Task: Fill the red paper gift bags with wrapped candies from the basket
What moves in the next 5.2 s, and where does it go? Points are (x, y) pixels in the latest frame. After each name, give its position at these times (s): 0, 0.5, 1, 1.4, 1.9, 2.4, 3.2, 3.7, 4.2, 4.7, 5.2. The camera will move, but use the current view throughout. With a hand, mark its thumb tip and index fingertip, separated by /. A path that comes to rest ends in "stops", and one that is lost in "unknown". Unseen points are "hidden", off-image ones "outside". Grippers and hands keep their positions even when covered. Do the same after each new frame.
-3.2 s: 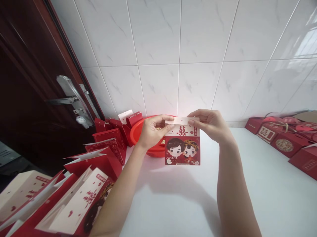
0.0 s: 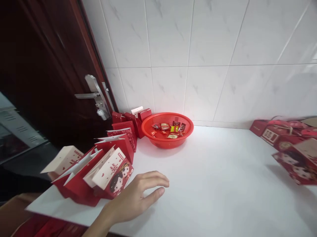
red and cream gift bag with cartoon couple: (112, 174) (112, 174) (115, 175) (152, 166) (177, 153) (176, 153) (174, 155) stops
left hand: (164, 190)/(172, 190) (106, 166)/(111, 162) (107, 161)/(115, 155) (145, 148)/(151, 150) (179, 140)/(180, 142) (177, 124)/(178, 123) (169, 147)/(170, 143) (177, 138)/(182, 140) (180, 128)/(184, 124) (176, 130)/(181, 128) (176, 142)/(183, 140)

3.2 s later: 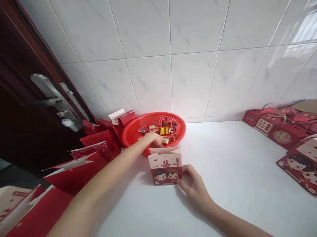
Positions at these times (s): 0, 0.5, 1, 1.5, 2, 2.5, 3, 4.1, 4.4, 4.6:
handful of red wrapped candies: hidden hidden hidden hidden hidden hidden (167, 129) (173, 138) stops
left hand: (160, 155)/(160, 151) (167, 143)/(173, 144) (170, 131)/(175, 126) (165, 133)/(171, 131) (167, 148)/(175, 144) (170, 131)/(166, 132) (173, 123)/(170, 125) (170, 145)/(179, 137) (169, 148)/(171, 147) (168, 149)/(170, 147)

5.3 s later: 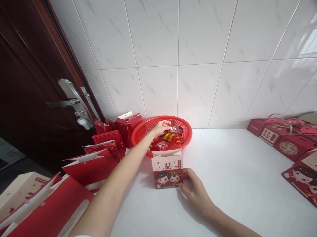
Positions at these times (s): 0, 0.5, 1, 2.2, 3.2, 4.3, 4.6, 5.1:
handful of red wrapped candies: (168, 127) (166, 127) (170, 127) (176, 124) (177, 125) (174, 126) (174, 125) (176, 123)
left hand: (173, 128)/(171, 125) (175, 127)/(172, 125) (174, 125)/(173, 126) (173, 124)/(174, 121) (174, 125)/(174, 123) (166, 124)/(169, 119) (174, 124)/(171, 119) (174, 116)/(172, 122)
right hand: (182, 184)/(178, 177) (189, 160)/(188, 158) (172, 134)/(169, 127) (172, 128)/(175, 124) unknown

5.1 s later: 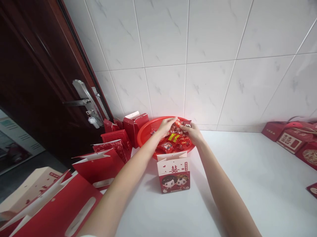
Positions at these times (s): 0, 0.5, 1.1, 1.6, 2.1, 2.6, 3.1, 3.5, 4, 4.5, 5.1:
left hand: (181, 117)/(178, 123) (183, 124)/(184, 122) (170, 126)/(171, 126) (162, 136)/(160, 134) (172, 140)/(167, 135) (168, 146)/(165, 139) (172, 133)/(169, 125) (173, 124)/(171, 119) (171, 121)/(169, 119) unknown

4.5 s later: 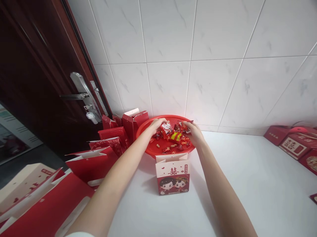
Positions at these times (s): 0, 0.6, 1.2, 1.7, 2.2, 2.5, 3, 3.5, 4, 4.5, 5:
handful of red wrapped candies: (184, 126) (184, 127) (184, 127) (186, 125) (190, 125) (190, 126) (189, 126) (189, 126) (186, 123) (181, 126) (202, 117)
right hand: (182, 122)/(183, 123) (181, 121)/(182, 123) (181, 121)/(183, 123) (185, 120)/(187, 121) (189, 120)/(190, 120) (188, 121)/(189, 121) (187, 120)/(188, 121) (186, 120)/(188, 121) (178, 120)/(181, 120) (173, 123)/(177, 124) (195, 112)/(197, 111)

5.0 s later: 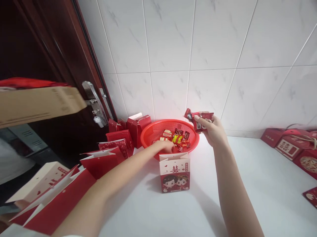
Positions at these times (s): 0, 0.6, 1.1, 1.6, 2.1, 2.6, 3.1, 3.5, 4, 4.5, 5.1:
red and cream gift bag with cartoon couple: (175, 173) (175, 173) (175, 173) (175, 173) (179, 175) (182, 179) (182, 180) (183, 181) (184, 181) (175, 172) (175, 173)
handful of red wrapped candies: (200, 120) (202, 120) (197, 126) (199, 127) (187, 135) (181, 149) (184, 154) (183, 153) (181, 155) hidden hidden
left hand: (171, 156)/(173, 153) (177, 142)/(178, 134) (185, 134)/(181, 124) (175, 159)/(172, 161) (175, 157)/(175, 157) (176, 174)/(176, 163) (178, 176)/(179, 164) (177, 177)/(180, 164) (175, 180)/(179, 165) (166, 169)/(177, 156) (173, 162)/(176, 156)
right hand: (194, 115)/(196, 115) (196, 116)/(195, 116) (189, 122)/(191, 122) (191, 125)/(193, 123) (179, 137)/(181, 135) (179, 154)/(177, 152) (182, 158)/(177, 161) (180, 157)/(175, 163) (178, 162)/(178, 165) (181, 154)/(179, 148) (182, 164)/(179, 160)

